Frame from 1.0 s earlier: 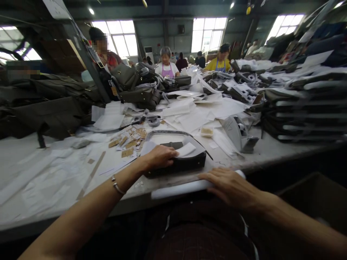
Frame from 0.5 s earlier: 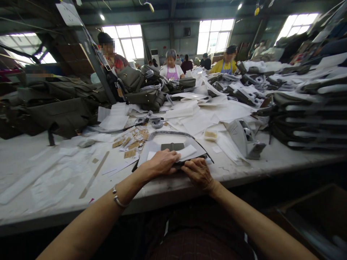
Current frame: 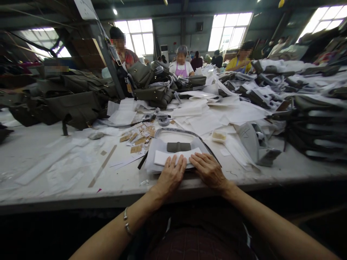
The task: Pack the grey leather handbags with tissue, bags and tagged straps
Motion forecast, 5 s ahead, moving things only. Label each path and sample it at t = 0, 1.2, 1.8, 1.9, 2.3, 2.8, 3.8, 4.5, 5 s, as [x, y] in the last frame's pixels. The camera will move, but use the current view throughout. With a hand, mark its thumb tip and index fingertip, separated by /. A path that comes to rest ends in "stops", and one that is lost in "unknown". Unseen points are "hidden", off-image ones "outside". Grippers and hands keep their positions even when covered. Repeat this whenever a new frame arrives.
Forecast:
clear tape strip: hidden hidden hidden hidden hidden [260, 155] [194, 213] [186, 142] [186, 151]
left hand: [180, 170]/[186, 160] [179, 162]/[186, 156] [178, 164]/[186, 157] [178, 164]/[186, 157] [178, 165]/[186, 157] [178, 165]/[186, 157] [180, 165]/[186, 158] [181, 166]/[185, 159] [184, 164]/[186, 159]
right hand: [196, 166]/[189, 160] [210, 146]/[207, 142] [229, 137]/[228, 135] [238, 139]/[237, 140] [248, 160]/[248, 162] [250, 165]/[251, 167] [198, 214]/[208, 210] [190, 119]/[190, 124] [190, 139]/[190, 140]

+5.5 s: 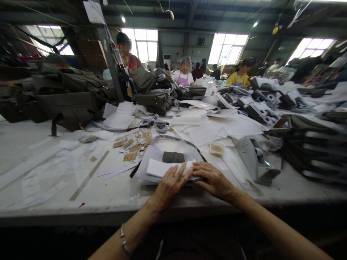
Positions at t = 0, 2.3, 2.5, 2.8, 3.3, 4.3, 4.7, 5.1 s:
grey handbag wrapped in tissue and foam: [171, 165] [167, 160] [165, 160] [166, 161] stops
white foam roll: hidden hidden [188, 171] [144, 185] stops
left hand: [181, 180]/[190, 171] [160, 170]/[169, 163] [163, 169]/[170, 159] [172, 172]/[180, 164] [174, 178]/[185, 170] [183, 183]/[186, 175] [181, 178]/[186, 176] [181, 178]/[185, 177]

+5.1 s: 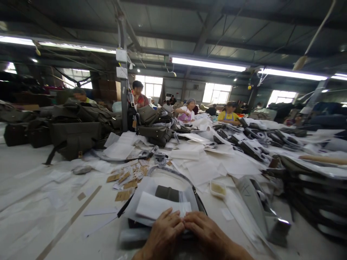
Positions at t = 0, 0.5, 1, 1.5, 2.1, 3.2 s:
left hand: [181, 229]/[186, 228] [181, 229]/[187, 229] [182, 231]/[188, 229] [184, 235]/[188, 231] [186, 235]/[186, 237] [185, 233]/[188, 235]
right hand: [193, 232]/[181, 227] [193, 234]/[188, 232] [190, 238]/[186, 235] [191, 235]/[188, 235] outside [192, 242]/[188, 246]

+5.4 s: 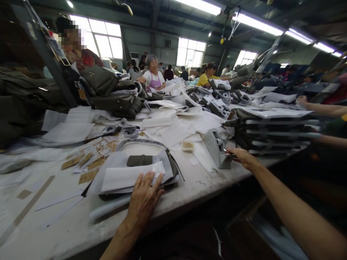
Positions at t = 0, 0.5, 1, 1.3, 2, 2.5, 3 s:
short clear tape strip: hidden [232, 152] [236, 171] [196, 169] [148, 175] [153, 169] [151, 170]
right hand: [226, 148]/[226, 153] [232, 148]/[234, 151] [234, 167]/[240, 169] [198, 167]/[201, 169] [158, 179]/[156, 175] [156, 169]/[150, 163] [154, 167]/[150, 160]

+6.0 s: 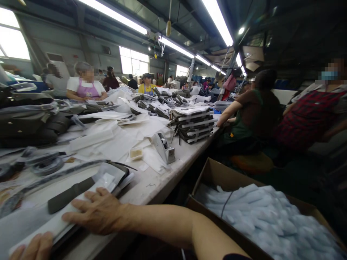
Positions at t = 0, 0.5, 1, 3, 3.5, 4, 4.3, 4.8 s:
grey handbag wrapped in tissue and foam: [70, 206] [60, 206] [54, 217] [59, 218] stops
long clear tape strip: hidden hidden hidden [167, 156] [165, 166] outside hidden [36, 248]
right hand: [75, 223]/[66, 217] [37, 233]/[36, 225] [41, 239]/[46, 233] [165, 167]/[167, 165] [164, 162]/[165, 162] outside unknown

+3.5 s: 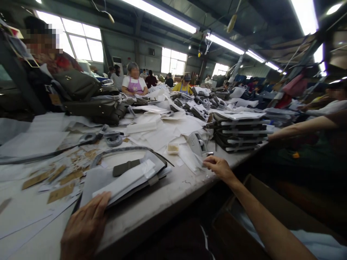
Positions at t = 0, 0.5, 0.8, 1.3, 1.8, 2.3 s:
long clear tape strip: [207, 168] [154, 235] outside [112, 194] [113, 183] [106, 183]
left hand: [102, 212]/[109, 193] [99, 213]/[110, 196] [101, 213]/[109, 198] [92, 213]/[97, 194] [95, 211]/[107, 196] [98, 211]/[109, 194]
right hand: [204, 163]/[204, 163] outside outside [107, 163]/[104, 163] [117, 153]/[113, 149] [133, 196]/[126, 181]

